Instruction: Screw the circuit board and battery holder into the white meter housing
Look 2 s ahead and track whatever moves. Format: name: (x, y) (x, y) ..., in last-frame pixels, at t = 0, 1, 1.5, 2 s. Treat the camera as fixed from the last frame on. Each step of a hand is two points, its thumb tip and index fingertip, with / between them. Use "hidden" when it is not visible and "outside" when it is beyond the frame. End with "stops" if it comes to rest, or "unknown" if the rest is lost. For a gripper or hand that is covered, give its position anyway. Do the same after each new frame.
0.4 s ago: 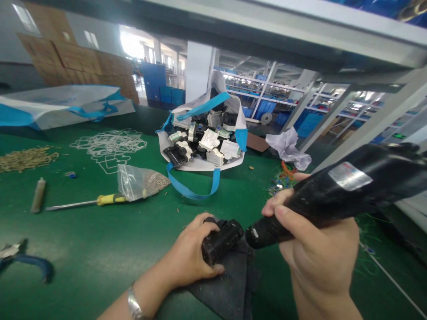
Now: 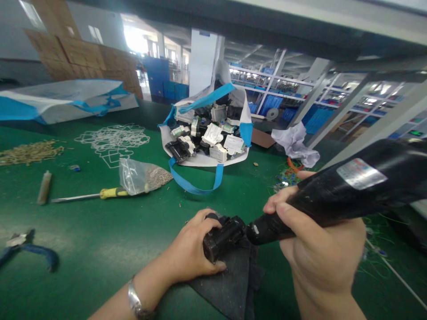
black electric screwdriver: (344, 188) (354, 206) (337, 230) (324, 236)
left hand: (222, 267)/(224, 229) (219, 283)/(223, 231) (219, 282)/(223, 231) (220, 272)/(225, 232)
right hand: (278, 200)/(300, 176) (289, 209)/(314, 184) (271, 229)/(294, 197) (259, 236)/(273, 214)

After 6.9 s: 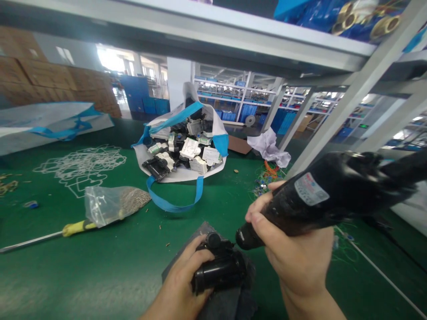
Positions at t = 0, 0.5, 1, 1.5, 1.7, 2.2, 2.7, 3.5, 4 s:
black electric screwdriver: hidden (305, 197) (319, 197) (362, 218) (353, 207) (332, 207) (332, 228) (324, 222) (290, 205)
black battery holder: (219, 267) (219, 264) (219, 264) (201, 247) (192, 235) (183, 223) stops
white meter housing with circuit board: hidden hidden hidden (218, 259) (211, 249) stops
left hand: (203, 280)/(216, 260) (204, 279)/(214, 256) (204, 280)/(214, 260) (204, 261)/(194, 237) (195, 245)/(189, 229) (176, 225)/(190, 219) (173, 225)/(189, 222) stops

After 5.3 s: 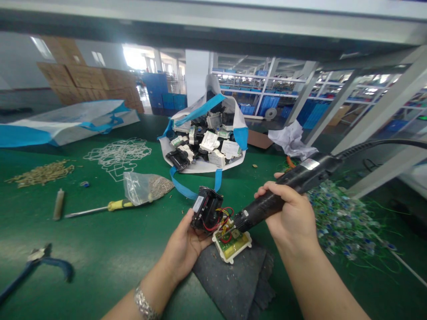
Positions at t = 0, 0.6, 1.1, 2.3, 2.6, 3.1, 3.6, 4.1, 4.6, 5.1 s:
black electric screwdriver: (284, 189) (283, 191) (321, 195) (346, 210) (296, 202) (301, 198) (319, 193) (351, 213) (305, 202) (293, 204)
white meter housing with circuit board: (232, 242) (229, 242) (226, 247) (223, 247) (223, 247) (222, 250) (219, 251) (212, 253) (205, 253) (212, 255)
thin white rubber gasket: hidden hidden hidden hidden hidden hidden hidden (223, 217) (209, 224) hidden
left hand: (195, 210)/(210, 208) (215, 227)/(209, 221) (211, 233)/(210, 239) (212, 232)/(209, 234) (215, 234)/(216, 231) (215, 231)/(211, 243) (206, 220)/(206, 229) (209, 228)/(208, 240) (197, 215)/(197, 223) (209, 226)/(203, 239)
right hand: (271, 183)/(283, 174) (269, 184)/(280, 175) (272, 199)/(293, 179) (282, 226)/(296, 189) (250, 220)/(261, 189) (256, 214)/(267, 185) (265, 202)/(281, 181) (277, 201)/(309, 182) (254, 213)/(271, 186) (245, 216)/(255, 192)

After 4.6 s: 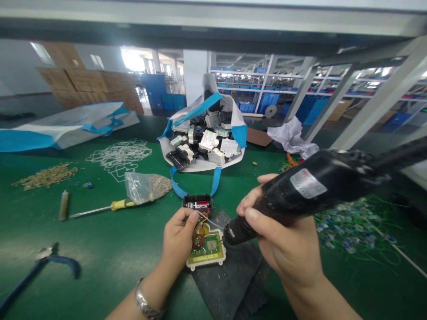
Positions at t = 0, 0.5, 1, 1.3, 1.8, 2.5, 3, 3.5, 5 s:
black electric screwdriver: (297, 194) (288, 197) (286, 194) (286, 194) (277, 195) (304, 193) (264, 199) (257, 207) (268, 219)
white meter housing with circuit board: (206, 248) (212, 250) stops
left hand: (197, 212)/(197, 220) (208, 222)/(203, 235) (196, 230)/(202, 229) (198, 236)/(205, 238) (201, 220)/(201, 226) (198, 220)/(195, 227) (198, 224)/(197, 231) (202, 227)/(200, 234) (204, 280)/(210, 232)
right hand: (250, 207)/(265, 180) (241, 210)/(251, 187) (243, 210)/(256, 181) (243, 211)/(255, 182) (239, 211)/(249, 184) (255, 210)/(267, 178) (251, 196)/(256, 185) (245, 214)/(244, 199) (227, 266)/(221, 271)

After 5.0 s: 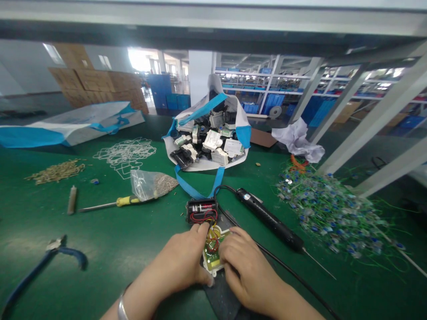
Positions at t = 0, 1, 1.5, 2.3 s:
white meter housing with circuit board: (217, 250) (227, 235) (225, 232) (210, 210)
thin white rubber gasket: hidden (232, 227) (232, 243) (225, 228)
left hand: (206, 278)/(212, 231) (220, 255)/(222, 225) (223, 244)/(220, 222) (195, 206)/(203, 207)
right hand: (229, 264)/(223, 269) (240, 237)/(239, 244) (236, 236)/(237, 241) (242, 224)/(237, 229)

